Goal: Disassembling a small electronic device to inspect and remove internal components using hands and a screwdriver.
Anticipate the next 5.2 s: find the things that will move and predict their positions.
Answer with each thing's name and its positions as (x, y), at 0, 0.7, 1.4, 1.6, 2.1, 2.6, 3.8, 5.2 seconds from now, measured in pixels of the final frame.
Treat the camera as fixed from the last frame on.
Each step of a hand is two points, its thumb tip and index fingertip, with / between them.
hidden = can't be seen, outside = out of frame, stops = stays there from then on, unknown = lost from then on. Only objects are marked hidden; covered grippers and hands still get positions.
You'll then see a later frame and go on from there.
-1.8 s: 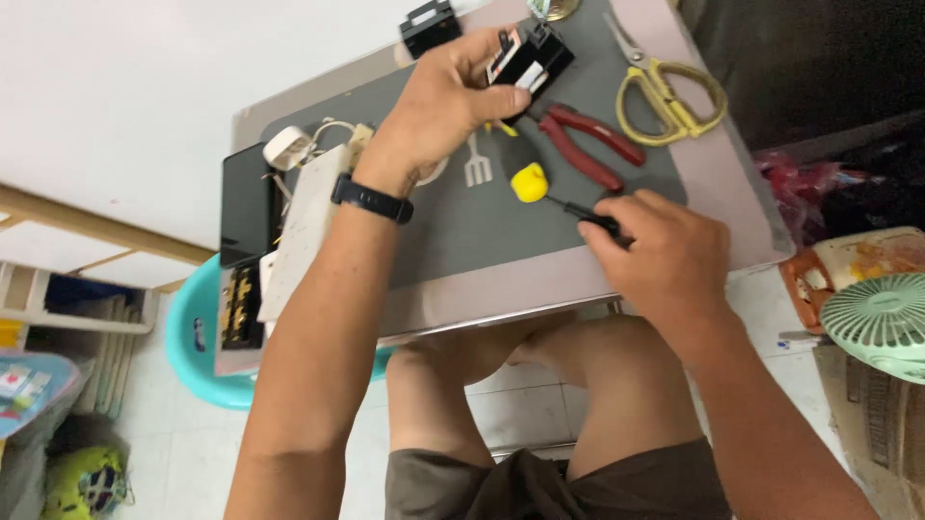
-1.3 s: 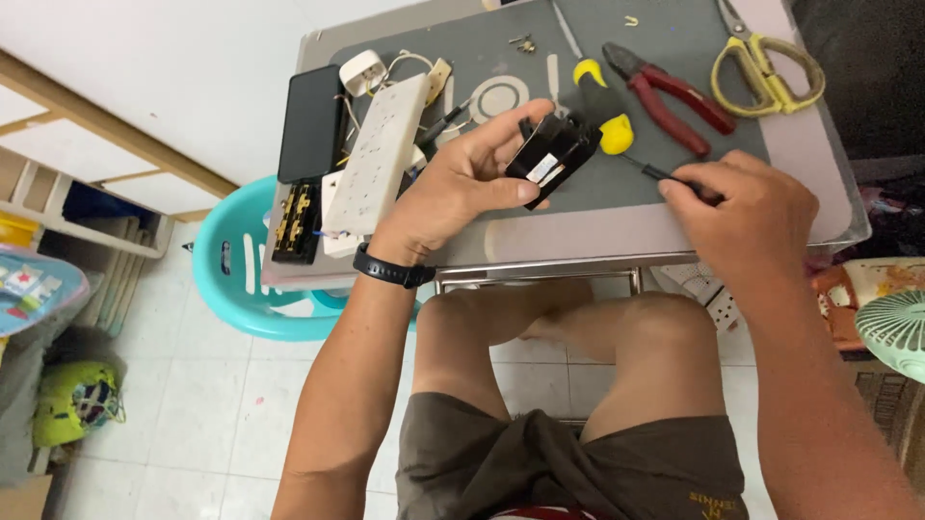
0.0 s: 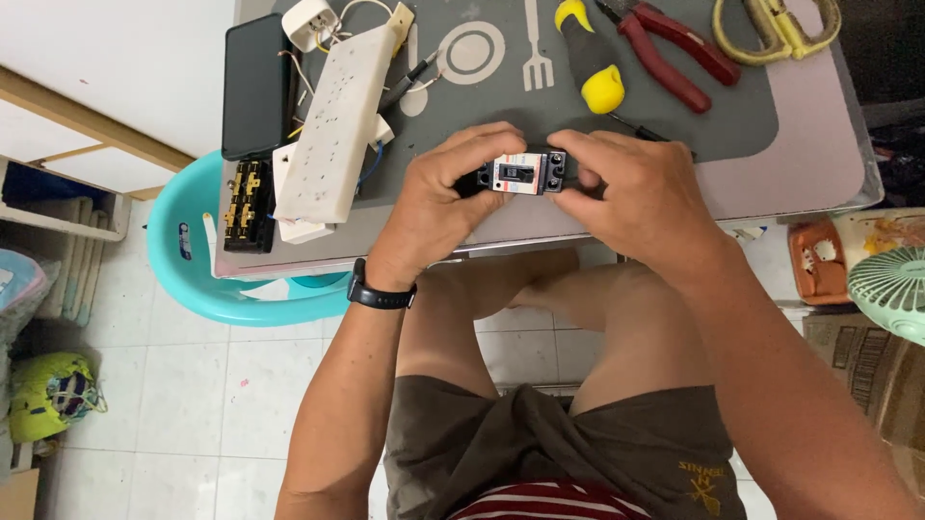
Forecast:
black circuit breaker cover with white label: (519, 173) (529, 168) (529, 150) (535, 146) (529, 152) (528, 152) (504, 126) (507, 64)
black circuit breaker base with metal contacts: (551, 176) (561, 170) (533, 175) (534, 172) (531, 176) (529, 174) (511, 146) (533, 130)
left hand: (519, 191)/(528, 143) (517, 193)/(514, 132) (517, 182)/(499, 114) (523, 187)/(507, 110) (534, 190)/(517, 116) (535, 190)/(521, 118) (508, 159)/(484, 95) (493, 104)/(477, 43)
right hand: (563, 185)/(548, 141) (572, 178)/(552, 132) (560, 177)/(570, 140) (556, 179)/(575, 150) (548, 199)/(546, 121) (552, 182)/(563, 138) (512, 158)/(520, 94) (539, 154)/(537, 87)

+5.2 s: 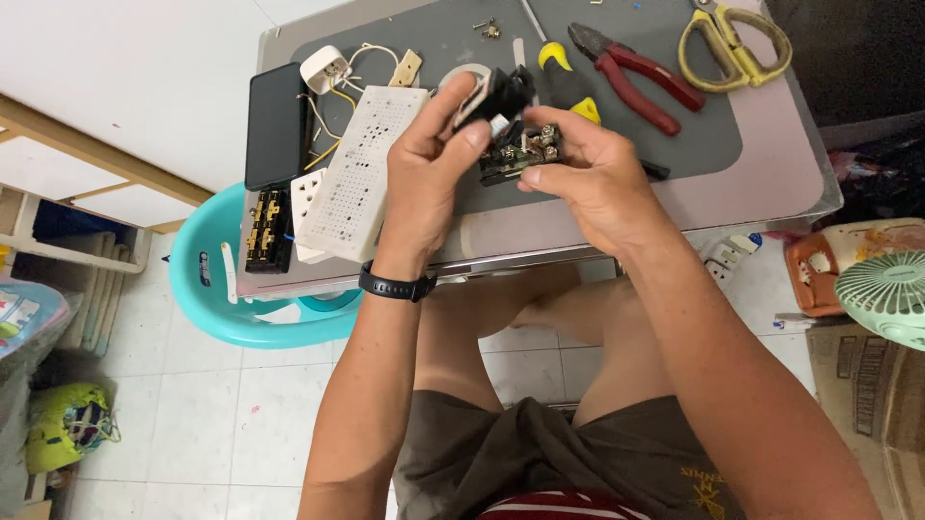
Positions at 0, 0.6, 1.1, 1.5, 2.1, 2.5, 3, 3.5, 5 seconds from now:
black circuit breaker cover with white label: (494, 98) (476, 92) (500, 114) (513, 143) (522, 144) (508, 149) (512, 134) (479, 121) (506, 150)
black circuit breaker base with metal contacts: (520, 153) (522, 152) (530, 154) (525, 168) (530, 168) (519, 176) (524, 168) (520, 160) (517, 176)
left hand: (483, 132)/(468, 82) (467, 125)/(449, 81) (499, 151)/(475, 91) (509, 176)/(495, 116) (520, 173)/(512, 112) (517, 185)/(510, 119) (511, 167)/(490, 118) (465, 154)/(444, 107) (506, 183)/(490, 127)
right hand: (526, 173)/(523, 117) (532, 170)/(530, 101) (531, 167)/(528, 94) (531, 169)/(531, 99) (529, 175)/(531, 101) (520, 194)/(517, 119) (520, 189)/(523, 124) (517, 191)/(515, 139) (517, 196)/(525, 119)

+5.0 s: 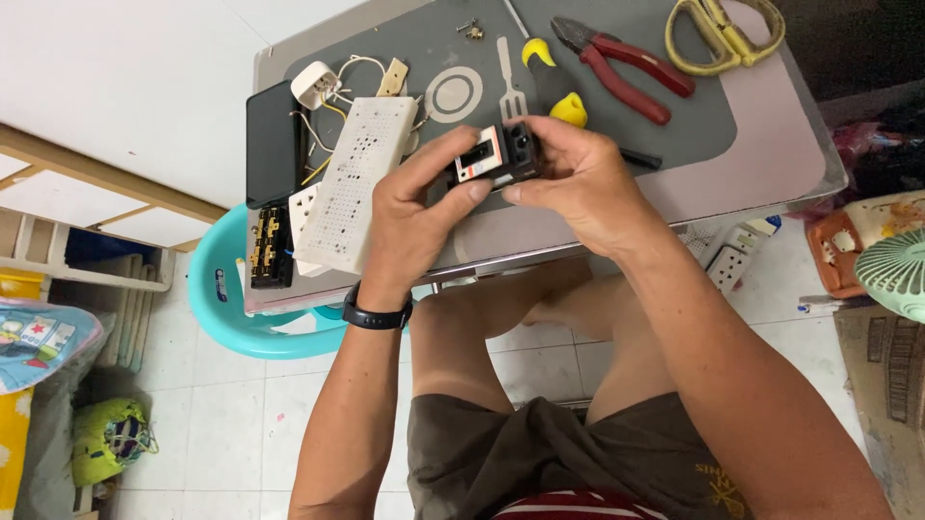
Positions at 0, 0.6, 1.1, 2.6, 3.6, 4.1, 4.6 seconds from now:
black circuit breaker cover with white label: (488, 155) (489, 166) (490, 164) (493, 182) (486, 168) (503, 155) (495, 157)
black circuit breaker base with metal contacts: (502, 179) (502, 189) (499, 191) (496, 202) (494, 194) (505, 180) (500, 188)
left hand: (489, 188)/(468, 133) (489, 201)/(464, 128) (490, 203)/(477, 138) (507, 211)/(491, 151) (478, 190)/(471, 150) (487, 171)/(468, 139) (473, 162)/(461, 136)
right hand: (505, 199)/(507, 121) (508, 206)/(508, 131) (511, 203)/(508, 132) (512, 199)/(520, 170) (506, 187)/(512, 148) (501, 190)/(508, 134) (495, 201)/(489, 133)

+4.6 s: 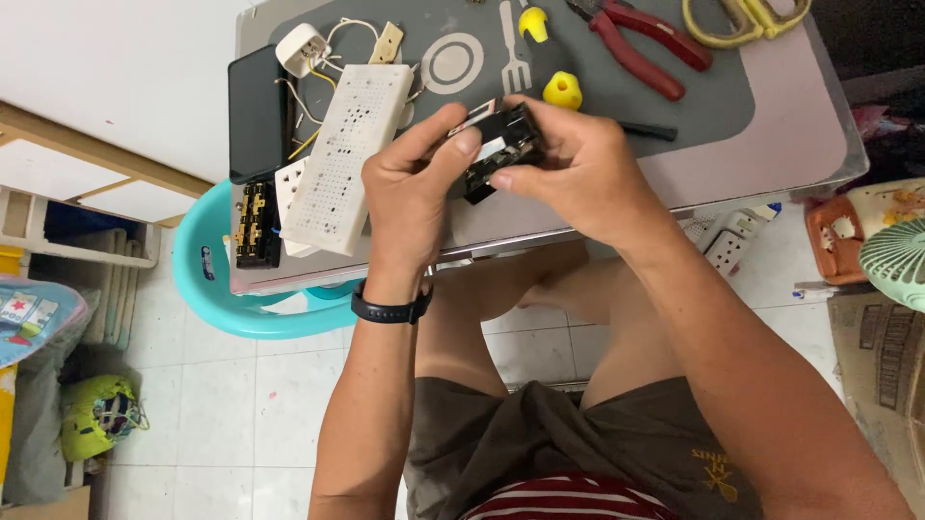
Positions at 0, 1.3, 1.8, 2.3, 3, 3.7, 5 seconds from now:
black circuit breaker cover with white label: (494, 134) (454, 134) stops
black circuit breaker base with metal contacts: (500, 169) (524, 155) (514, 167) (512, 171) (519, 168) (519, 168) (507, 168)
small metal screw terminal: hidden (560, 153) (546, 164) (556, 163) (579, 158) (570, 175) (537, 156)
left hand: (471, 139)/(458, 111) (518, 191)/(502, 119) (510, 192)/(499, 135) (509, 196)/(501, 128) (531, 196)/(519, 165) (551, 193)/(559, 179) (489, 193)/(477, 144)
right hand: (494, 182)/(489, 108) (535, 174)/(536, 94) (560, 166)/(548, 160) (561, 160)/(557, 159) (581, 149)/(579, 159) (575, 188)/(572, 168) (577, 160)/(576, 171)

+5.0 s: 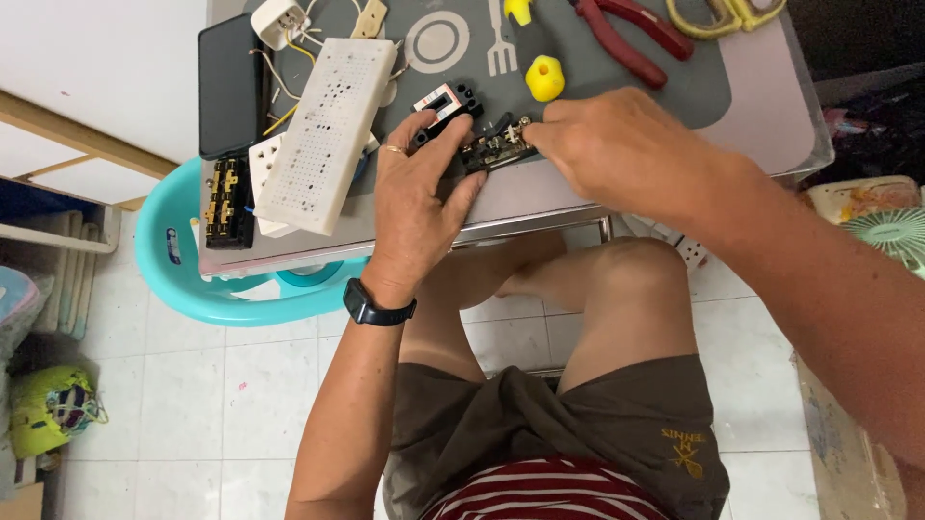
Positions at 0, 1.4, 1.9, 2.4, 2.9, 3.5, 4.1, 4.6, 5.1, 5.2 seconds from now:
black circuit breaker cover with white label: (442, 107) (488, 116) (509, 118) (507, 121) (488, 127) (494, 130) (502, 131) (508, 122) (511, 142) (508, 138)
black circuit breaker base with metal contacts: (497, 146) (512, 147) (515, 148) (515, 148) (495, 154) (504, 155) (503, 156) (527, 144) (511, 162) (509, 158)
left hand: (477, 173)/(467, 122) (478, 155)/(469, 87) (494, 150)/(503, 89) (491, 150)/(498, 98) (465, 162)/(476, 108) (485, 162)/(483, 127) (484, 173)/(498, 98) (505, 156)/(508, 74) (517, 176)/(509, 114) (514, 173)/(503, 110)
right hand: (565, 143)/(564, 154) (536, 167)/(532, 120) (549, 163)/(538, 81) (540, 164)/(535, 86) (531, 158)/(558, 144) (542, 157)/(565, 142) (541, 157)/(572, 143) (520, 161)/(530, 90) (510, 167)/(568, 146) (510, 166)/(565, 140)

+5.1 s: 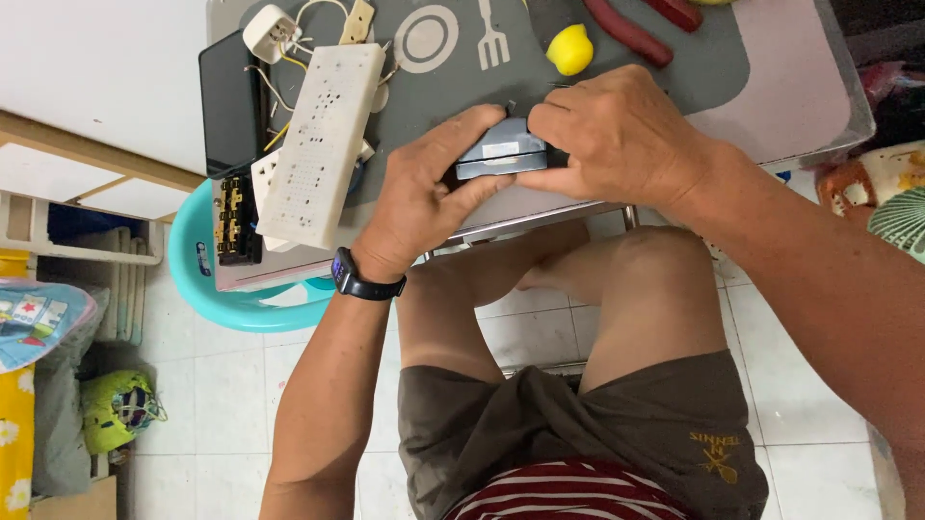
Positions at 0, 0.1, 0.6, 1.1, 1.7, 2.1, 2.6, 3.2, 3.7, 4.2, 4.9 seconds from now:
black circuit breaker cover with white label: (503, 143) (500, 140) (502, 137) (499, 142) (475, 125) (486, 130) (499, 145) (497, 144) (479, 129) stops
black circuit breaker base with metal contacts: (503, 166) (500, 162) (499, 160) (499, 165) (482, 163) (482, 158) (498, 166) (500, 162) (483, 143) stops
small black screwdriver: hidden hidden hidden hidden hidden hidden hidden hidden (589, 83) (643, 91) (577, 121)
left hand: (511, 179)/(498, 115) (509, 176)/(492, 111) (508, 158)/(500, 93) (505, 169)/(494, 107) (483, 161)/(458, 93) (477, 146)/(462, 103) (506, 154)/(496, 113) (512, 151)/(495, 116) (494, 158)/(476, 110) (493, 155)/(486, 89) (494, 152)/(489, 90)
right hand: (508, 167)/(567, 142) (508, 167)/(562, 136) (540, 147)/(562, 139) (533, 144)/(560, 142) (479, 134)/(522, 130) (526, 112)/(529, 108) (512, 143)/(564, 134) (507, 151)/(553, 133) (604, 60)/(619, 14) (635, 91)/(638, 87) (565, 102)/(561, 132)

